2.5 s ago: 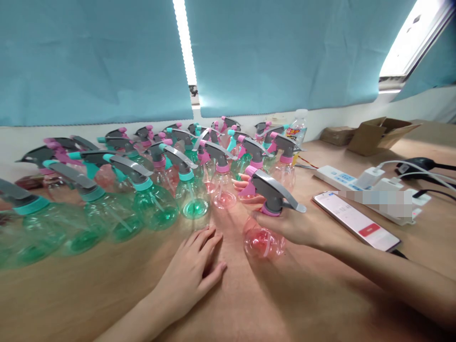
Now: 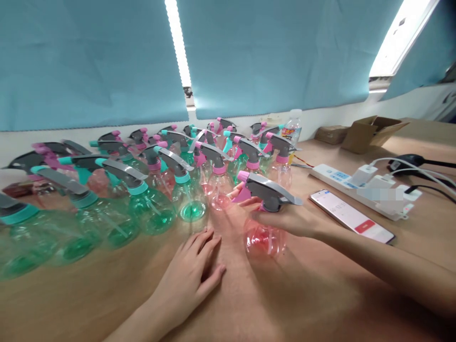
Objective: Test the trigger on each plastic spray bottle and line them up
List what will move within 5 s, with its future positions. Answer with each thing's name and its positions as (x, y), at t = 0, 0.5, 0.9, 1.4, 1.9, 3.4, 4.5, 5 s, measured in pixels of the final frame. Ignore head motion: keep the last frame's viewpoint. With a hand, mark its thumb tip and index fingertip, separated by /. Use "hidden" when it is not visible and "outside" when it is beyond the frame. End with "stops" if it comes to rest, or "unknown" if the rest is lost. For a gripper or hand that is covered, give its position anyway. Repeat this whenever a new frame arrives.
pink spray bottle: (266, 223) (268, 226) (264, 228) (264, 229) (267, 231) (273, 226) (304, 163) (304, 166)
right hand: (254, 215)/(245, 202) (254, 218)/(246, 203) (252, 216)/(238, 202) (255, 223)/(229, 202) (263, 219)/(251, 209) (275, 265)/(272, 232) (300, 169)/(296, 154) unknown

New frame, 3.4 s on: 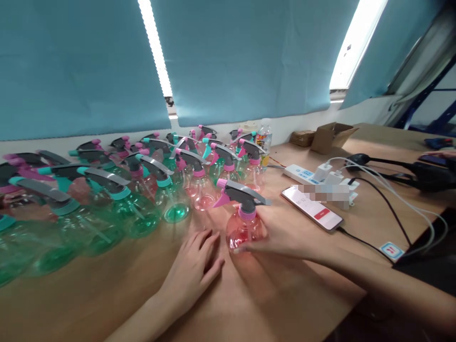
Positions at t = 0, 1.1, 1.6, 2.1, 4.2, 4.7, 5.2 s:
pink spray bottle: (246, 221) (276, 165) (276, 168) stops
green spray bottle: hidden hidden hidden hidden outside outside (214, 255)
left hand: (219, 256)/(221, 237) (282, 221)/(281, 208) (285, 218)/(284, 206) (279, 227)/(279, 213) outside outside/(41, 340) (235, 284)/(203, 236)
right hand: (243, 251)/(244, 225) (271, 171)/(268, 158) unknown

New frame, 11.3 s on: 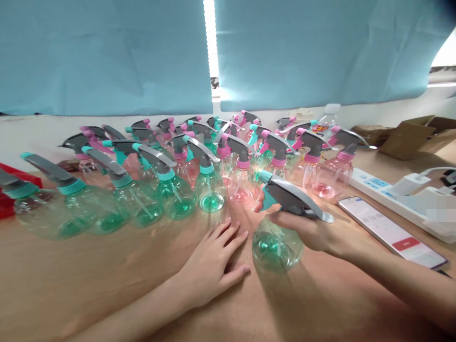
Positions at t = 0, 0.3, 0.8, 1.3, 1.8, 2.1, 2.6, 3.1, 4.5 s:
right hand: (272, 214)/(267, 214) (273, 216)/(253, 197) (272, 217)/(248, 190) (265, 214)/(248, 189) (267, 212)/(246, 188) (268, 213)/(247, 188) (268, 212)/(248, 191) (264, 209)/(252, 196) (265, 208)/(253, 188)

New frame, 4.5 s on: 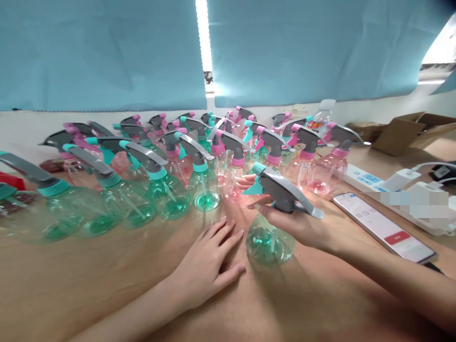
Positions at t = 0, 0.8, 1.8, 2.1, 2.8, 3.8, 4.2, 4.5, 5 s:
right hand: (260, 207)/(248, 186) (256, 208)/(243, 184) (267, 211)/(259, 193) (275, 215)/(273, 202) (264, 207)/(245, 188) (260, 207)/(243, 185) (261, 208)/(246, 188) (272, 211)/(256, 198) (272, 210)/(273, 206)

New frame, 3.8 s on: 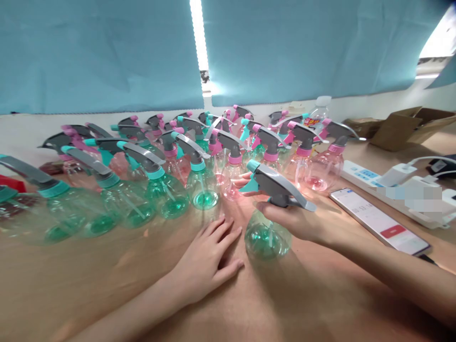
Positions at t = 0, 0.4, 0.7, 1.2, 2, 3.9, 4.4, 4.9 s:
green spray bottle: (269, 221) (269, 221) (270, 222) (277, 224) (295, 232) hidden outside outside
green spray bottle: (30, 213) (30, 213) (30, 213) (30, 213) (30, 213) (30, 213) (30, 213) (28, 232)
right hand: (255, 204)/(239, 183) (257, 205)/(242, 186) (267, 207)/(252, 195) (268, 207)/(268, 203) (270, 204)/(264, 193) unknown

